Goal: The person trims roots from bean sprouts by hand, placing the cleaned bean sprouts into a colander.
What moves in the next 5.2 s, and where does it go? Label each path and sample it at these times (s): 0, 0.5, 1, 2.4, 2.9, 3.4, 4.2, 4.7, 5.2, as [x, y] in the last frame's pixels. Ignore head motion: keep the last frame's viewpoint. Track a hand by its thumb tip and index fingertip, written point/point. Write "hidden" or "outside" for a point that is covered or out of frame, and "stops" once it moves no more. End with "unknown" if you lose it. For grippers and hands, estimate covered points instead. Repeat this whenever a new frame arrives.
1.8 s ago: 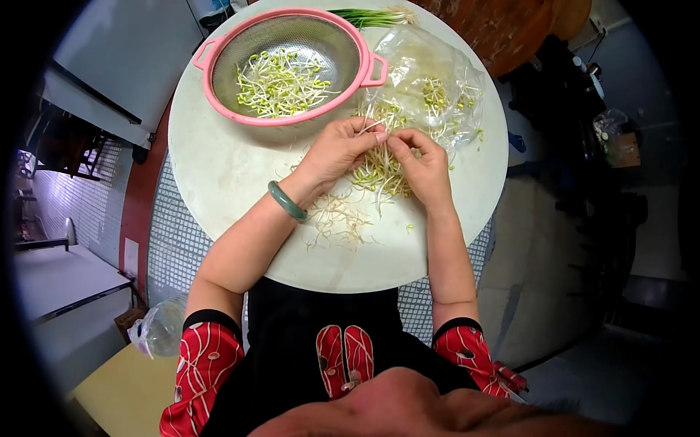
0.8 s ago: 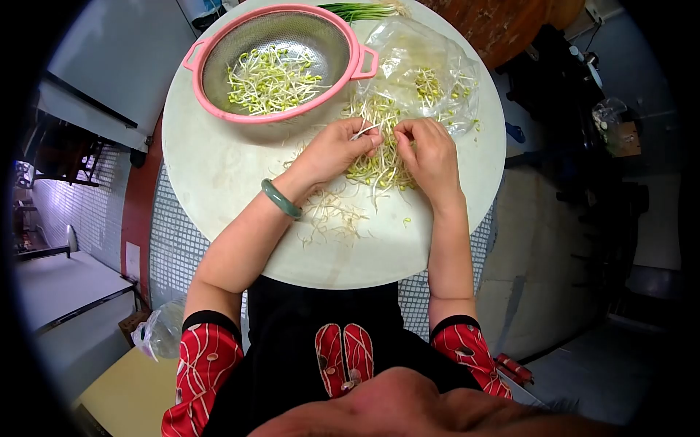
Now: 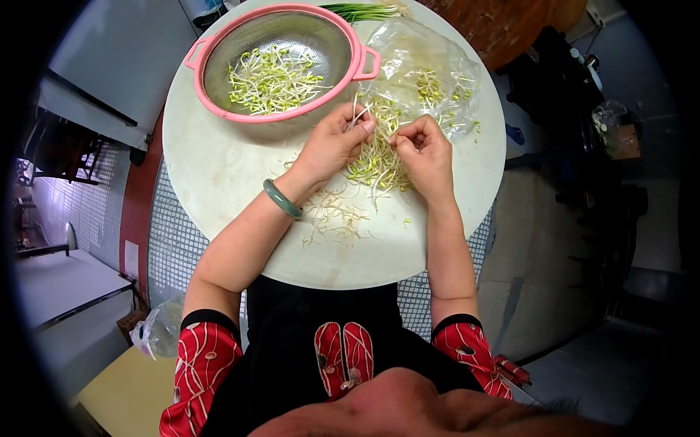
small bunch of bean sprouts: [358, 115] [362, 112] [362, 120] [298, 74] hidden hidden hidden hidden hidden
bean sprout: hidden hidden hidden hidden hidden [377, 133] [389, 138] [434, 130] [380, 141]
left hand: [373, 121]/[371, 122] [368, 120]/[371, 123] [367, 134]/[370, 130] [306, 81]/[296, 67] [353, 120]/[367, 96] [367, 136]/[369, 126] [356, 123]/[356, 118] [369, 158]/[353, 158] [369, 143]/[361, 141]
right hand: [398, 138]/[401, 134] [383, 137]/[376, 130] [392, 140]/[387, 137] [380, 137]/[384, 131] [392, 132]/[391, 130] [380, 141]/[376, 141] [395, 139]/[394, 138] [446, 119]/[433, 121] [380, 142]/[377, 143]

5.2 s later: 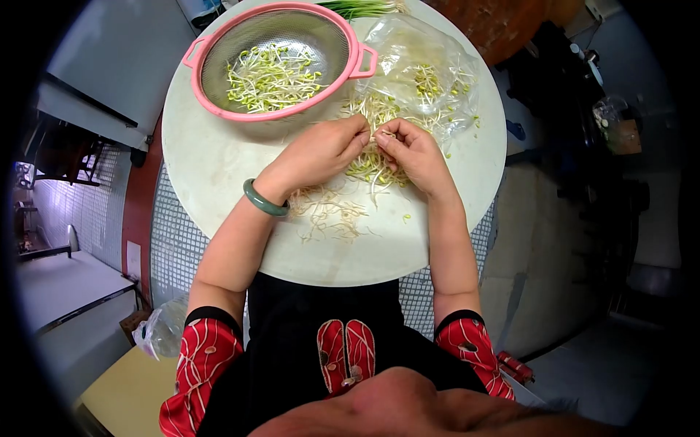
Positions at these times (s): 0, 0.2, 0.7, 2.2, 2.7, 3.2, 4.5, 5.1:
bean sprout: [377, 135] [392, 137] [318, 67] hidden hidden hidden hidden hidden
handful of bean sprouts: hidden hidden hidden hidden hidden [373, 129] [378, 150] [380, 139]
left hand: [367, 138]/[359, 136] [361, 132]/[356, 130] [349, 161]/[350, 152] [347, 142]/[347, 134] [346, 130]/[345, 122] [368, 125]/[372, 126] [369, 133]/[369, 132] [362, 122]/[363, 122]
right hand: [377, 136]/[375, 138] [380, 139]/[379, 136] [328, 65]/[338, 27] [393, 146]/[407, 153] [407, 140]/[409, 140] [374, 130]/[378, 118] [383, 145]/[376, 147] [384, 137]/[378, 139]

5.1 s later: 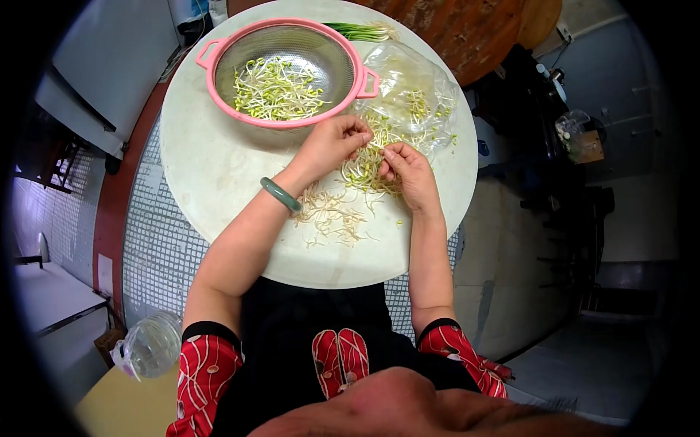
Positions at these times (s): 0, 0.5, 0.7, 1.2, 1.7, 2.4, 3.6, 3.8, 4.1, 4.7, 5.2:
handful of bean sprouts: [383, 153] [386, 160] [416, 170] [426, 137] [407, 138] [419, 146] [396, 142] [388, 146] [389, 153] [424, 124] [430, 127]
left hand: [370, 137]/[369, 137] [366, 146]/[363, 141] [365, 151]/[356, 149] [357, 147]/[355, 139] [390, 143]/[386, 140] [380, 124]/[382, 126] [360, 127]/[371, 130] [368, 134]/[375, 136] [362, 132]/[368, 140] [329, 174]/[340, 162] [358, 151]/[361, 143]
right hand: [386, 151]/[380, 154] [387, 156]/[381, 158] [419, 145]/[408, 146] [426, 126]/[423, 127] [410, 143]/[403, 142] [419, 125]/[407, 125] [389, 145]/[380, 147] [383, 151]/[375, 151] [383, 148]/[380, 149] [432, 120]/[424, 119] [427, 125]/[422, 124]

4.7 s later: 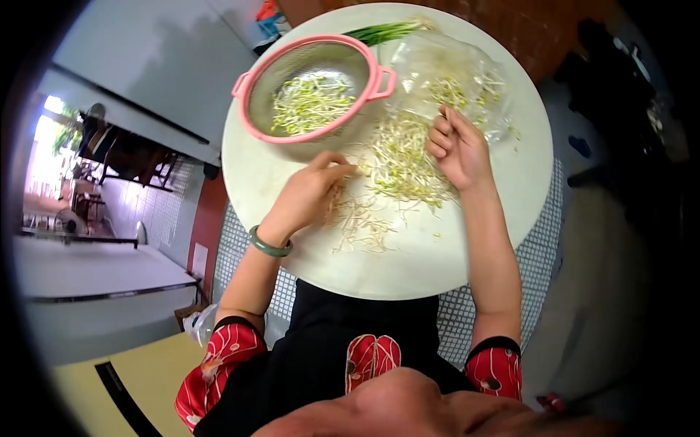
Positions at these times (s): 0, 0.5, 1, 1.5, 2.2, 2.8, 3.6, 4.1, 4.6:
handful of bean sprouts: [445, 116] [448, 118] [437, 123] [409, 133] [406, 140] [405, 143] [453, 130] [461, 130] [412, 137]
left hand: [341, 182]/[353, 169] [376, 156]/[378, 147] [367, 139]/[369, 141] [388, 147]/[393, 152] [378, 149]/[375, 123] [371, 149]/[371, 144] [364, 170]/[358, 166] [383, 144]/[371, 143] [380, 144]/[379, 139]
right hand: [455, 109]/[444, 109] [442, 115]/[438, 115] [425, 122]/[419, 125] [400, 137]/[390, 137] [393, 148]/[393, 149] [392, 151]/[396, 154] [458, 112]/[444, 113] [461, 108]/[449, 109] [407, 131]/[403, 146]

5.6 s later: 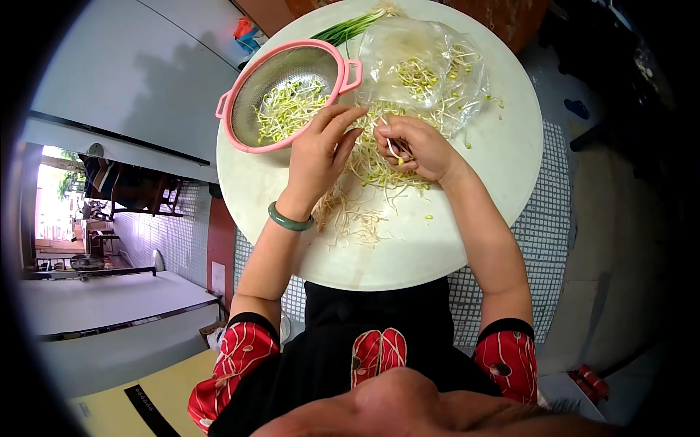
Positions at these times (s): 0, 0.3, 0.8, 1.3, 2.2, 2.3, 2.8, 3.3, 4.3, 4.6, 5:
handful of bean sprouts: [393, 147] [390, 149] [404, 132] [399, 114] [387, 120] [387, 121] [411, 135] [417, 123] [383, 134] [383, 137] [386, 126]
left hand: [359, 133]/[363, 113] [353, 137]/[354, 129] [349, 149]/[352, 139] [361, 133]/[363, 139] [368, 139]/[373, 133] [359, 135]/[358, 122] [342, 166]/[332, 164] [358, 144]/[352, 142] [362, 154]/[361, 150] [360, 153]/[357, 150] [357, 164]/[354, 156]
right hand: [381, 127]/[386, 142] [377, 136]/[380, 150] [396, 114]/[385, 126] [390, 112]/[388, 117] [375, 126]/[376, 132] [375, 126]/[377, 132] [398, 107]/[395, 118] [403, 100]/[398, 110] [370, 141]/[377, 148] [370, 148]/[373, 153] [380, 138]/[382, 146]

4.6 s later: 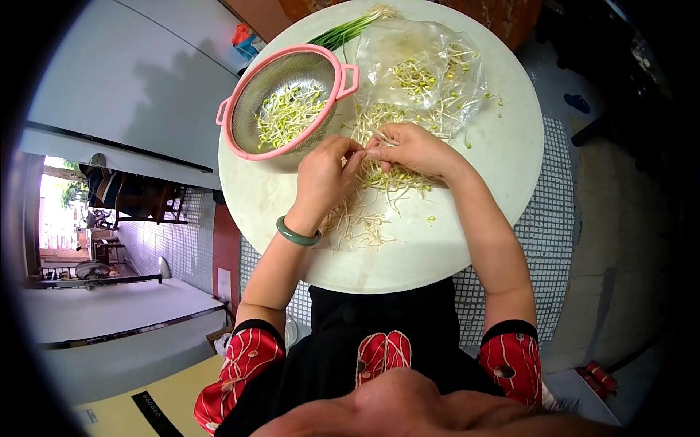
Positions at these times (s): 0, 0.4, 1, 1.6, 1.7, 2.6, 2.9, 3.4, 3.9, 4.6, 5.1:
handful of bean sprouts: [383, 140] [385, 129] [392, 126] [382, 139] [383, 138] [425, 123] [427, 122] [433, 117] [397, 115] [392, 124] [424, 117]
left hand: [360, 157]/[357, 153] [358, 167]/[354, 160] [352, 163]/[349, 157] [360, 162]/[359, 158] [356, 159]/[357, 157] [373, 150]/[382, 138] [390, 155]/[402, 144] [405, 146]/[403, 139] [380, 139]/[386, 139] [361, 142]/[360, 134] [339, 167]/[340, 154]
right hand: [370, 152]/[373, 156] [380, 141]/[382, 149] [383, 121]/[378, 125] [370, 154]/[386, 161] [375, 147]/[389, 158] [412, 98]/[407, 108] [411, 98]/[408, 106] [419, 92]/[417, 101] [384, 118]/[375, 120] [377, 133]/[379, 132] [419, 88]/[412, 102]

